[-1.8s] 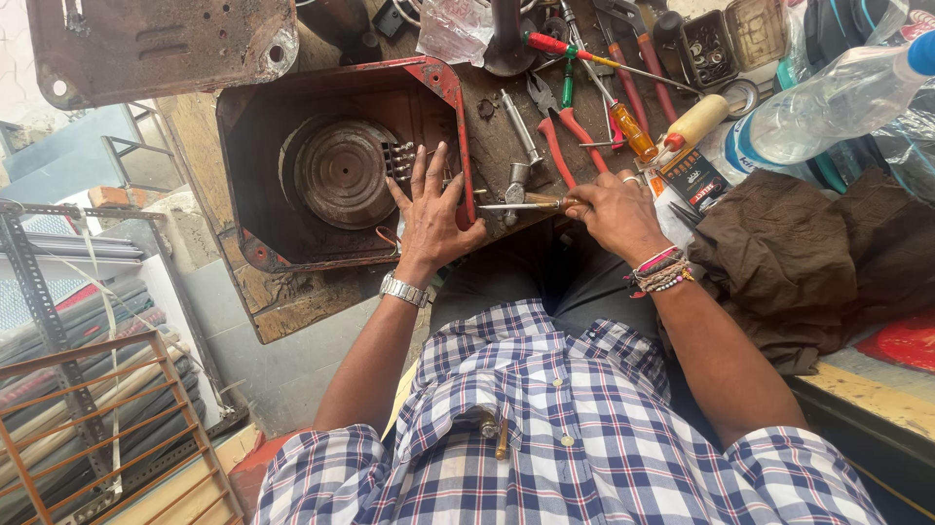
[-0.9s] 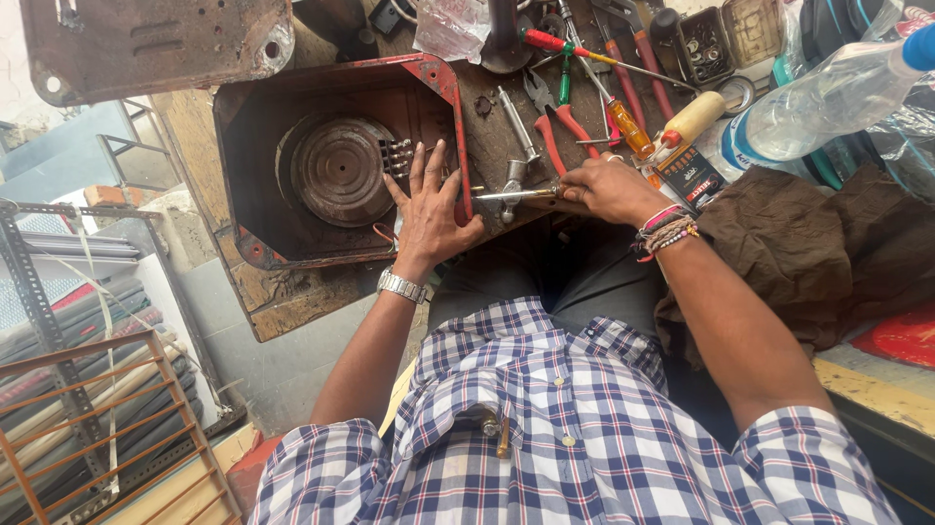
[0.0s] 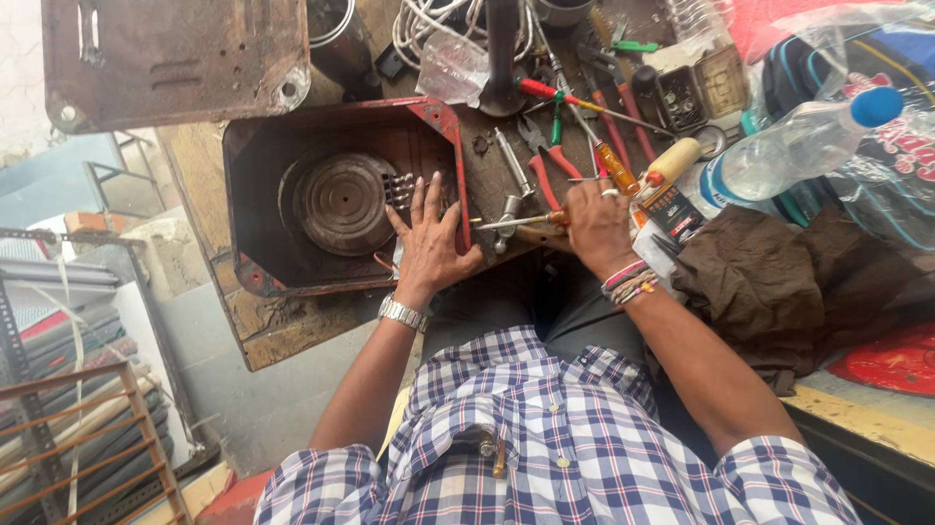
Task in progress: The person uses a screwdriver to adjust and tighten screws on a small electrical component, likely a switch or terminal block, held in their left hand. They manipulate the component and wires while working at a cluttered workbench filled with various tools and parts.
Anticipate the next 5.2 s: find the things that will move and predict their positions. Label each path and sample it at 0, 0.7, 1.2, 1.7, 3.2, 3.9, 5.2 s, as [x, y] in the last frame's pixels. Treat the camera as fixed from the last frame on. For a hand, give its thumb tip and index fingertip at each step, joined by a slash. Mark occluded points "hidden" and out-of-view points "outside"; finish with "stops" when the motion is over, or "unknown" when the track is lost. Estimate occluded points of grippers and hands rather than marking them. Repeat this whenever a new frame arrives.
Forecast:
black-handled screwdriver: [555, 217] [556, 222] [555, 222] [555, 219] [560, 236] stops
left hand: [477, 253]/[460, 204] [478, 252]/[462, 203] [478, 253]/[462, 205] [476, 253]/[461, 204] [484, 277]/[465, 227] [482, 269]/[463, 219] [481, 268]/[462, 218]
right hand: [568, 214]/[573, 202] [562, 234]/[564, 214] [561, 235]/[565, 214] [560, 224]/[564, 213] [568, 236]/[567, 225] [565, 247]/[567, 211] [562, 236]/[568, 217]

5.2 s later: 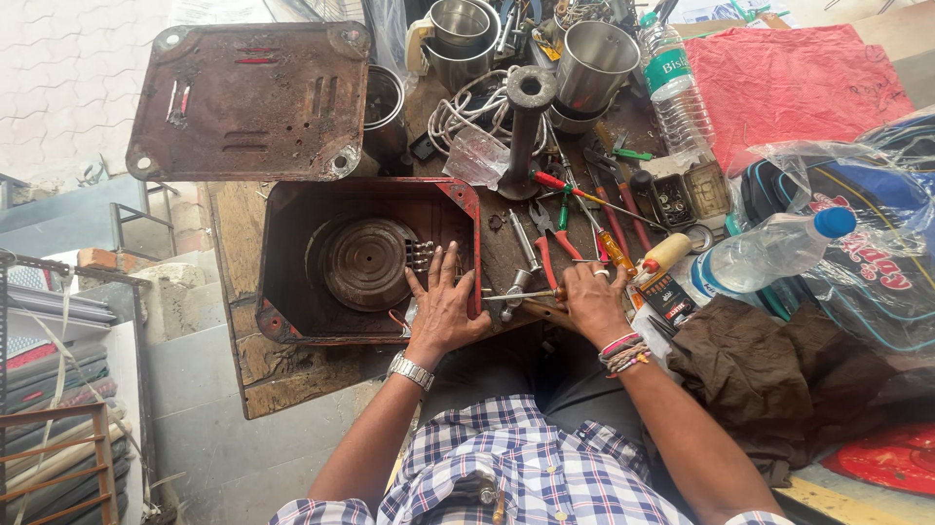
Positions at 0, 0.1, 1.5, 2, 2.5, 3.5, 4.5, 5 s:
black-handled screwdriver: [558, 293] [558, 291] [548, 285] [546, 281] [574, 246] [592, 244] stops
left hand: [486, 319]/[472, 271] [486, 318]/[472, 270] [488, 313]/[467, 252] [486, 314]/[467, 253] [485, 315]/[469, 254] [483, 295]/[457, 233] [492, 289]/[443, 235] [482, 300]/[442, 233]
right hand: [560, 299]/[567, 282] [558, 301]/[565, 279] [546, 283]/[544, 281] [540, 279]/[541, 280] [572, 243]/[568, 240] [499, 259]/[501, 255] [484, 272]/[489, 256] [486, 282]/[486, 269]

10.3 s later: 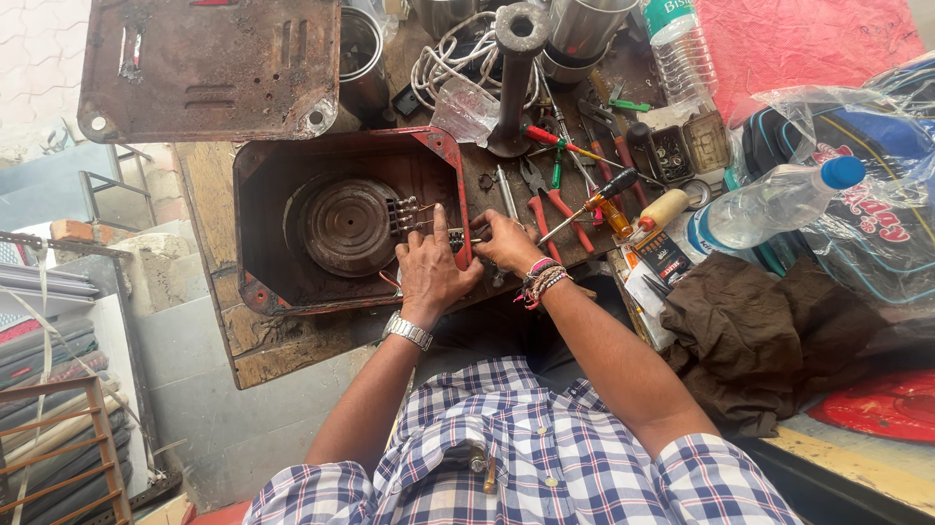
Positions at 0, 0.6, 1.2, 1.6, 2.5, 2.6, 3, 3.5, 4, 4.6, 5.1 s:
rotary switch with wires: [453, 236] [454, 237] [452, 238] [451, 235] [449, 235] [449, 234] [449, 233] [450, 236] [448, 235] [437, 218] [448, 224]
left hand: [477, 262]/[434, 205] [479, 264]/[432, 205] [478, 262]/[433, 205] [465, 239]/[433, 210] [443, 248]/[453, 212] [440, 249]/[452, 213] [439, 258]/[456, 215] [446, 255]/[446, 227] [447, 257]/[452, 220] [431, 241]/[438, 209] [451, 245]/[442, 196]
right hand: [473, 248]/[475, 226] [475, 252]/[479, 224] [501, 232]/[495, 208] [509, 219]/[508, 202] [493, 264]/[501, 243] [493, 264]/[501, 243] [495, 264]/[501, 243] [494, 266]/[501, 245] [455, 296]/[451, 261] [467, 297]/[452, 265] [474, 297]/[466, 268]

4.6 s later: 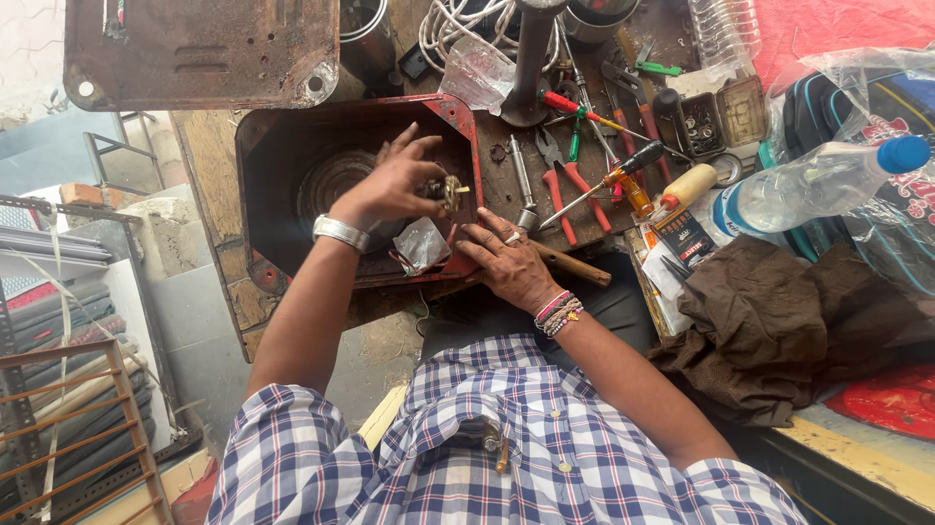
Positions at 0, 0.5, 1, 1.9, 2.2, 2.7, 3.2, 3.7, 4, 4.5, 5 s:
small whitish plastic packet: [421, 245] [421, 245] [429, 244] [425, 232] [527, 257] [591, 279] [590, 257] [586, 270] [581, 272] [586, 296] hidden
clear plastic bag: [478, 74] [478, 74] [478, 74] [478, 74] [478, 74] [483, 74] [491, 71] [467, 34] [470, 28] [607, 231] hidden
left hand: [439, 217]/[446, 183] [459, 222]/[450, 169] [409, 234]/[403, 233] [400, 216]/[402, 216] [505, 248]/[498, 237] [509, 129]/[502, 116] [504, 147]/[504, 114] [512, 98]/[481, 39] [515, 85]/[488, 22] [589, 314]/[594, 241] [554, 334]/[568, 290]
right hand: [475, 274]/[460, 242] [483, 275]/[474, 245] [502, 321]/[498, 306] [509, 330]/[505, 317] [534, 289]/[542, 254] [591, 284]/[592, 275] [590, 263]/[592, 255] [587, 278]/[588, 268] [582, 279]/[582, 269] [591, 302]/[582, 281] [658, 407]/[664, 391]

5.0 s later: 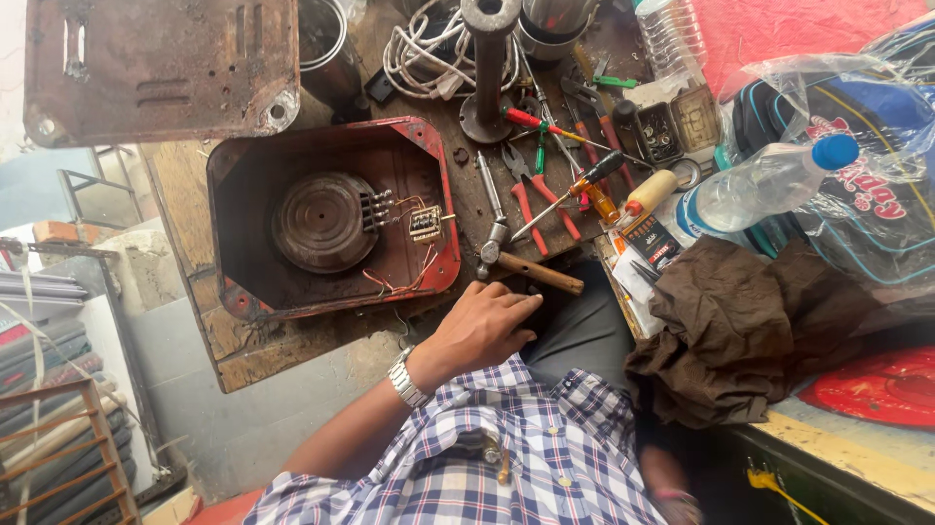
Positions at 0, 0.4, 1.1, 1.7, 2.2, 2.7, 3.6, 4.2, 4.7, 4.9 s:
rotary switch with wires: [425, 222] [425, 222] [435, 216] [401, 209] [405, 210] [400, 220] stops
dark brown cloth: [749, 322] [749, 322] [749, 322] [739, 325] [801, 303] [773, 292] [466, 187] [440, 257] [780, 303] [750, 333]
left hand: [529, 340]/[541, 297] [474, 315]/[473, 270] [449, 230]/[429, 200] [385, 192]/[395, 186] [391, 199]/[393, 188] [448, 241]/[409, 194] [377, 209]/[423, 153] [484, 281]/[489, 276] [448, 266]/[457, 248] [418, 256]/[419, 238]
right hand: [638, 410]/[643, 394] [610, 385]/[619, 377] [576, 389]/[586, 378] [644, 370]/[646, 338] [854, 350]/[841, 316] [778, 343]/[778, 322] [492, 232]/[505, 192] [458, 281]/[463, 234] [717, 358]/[770, 325] [671, 390]/[722, 349]

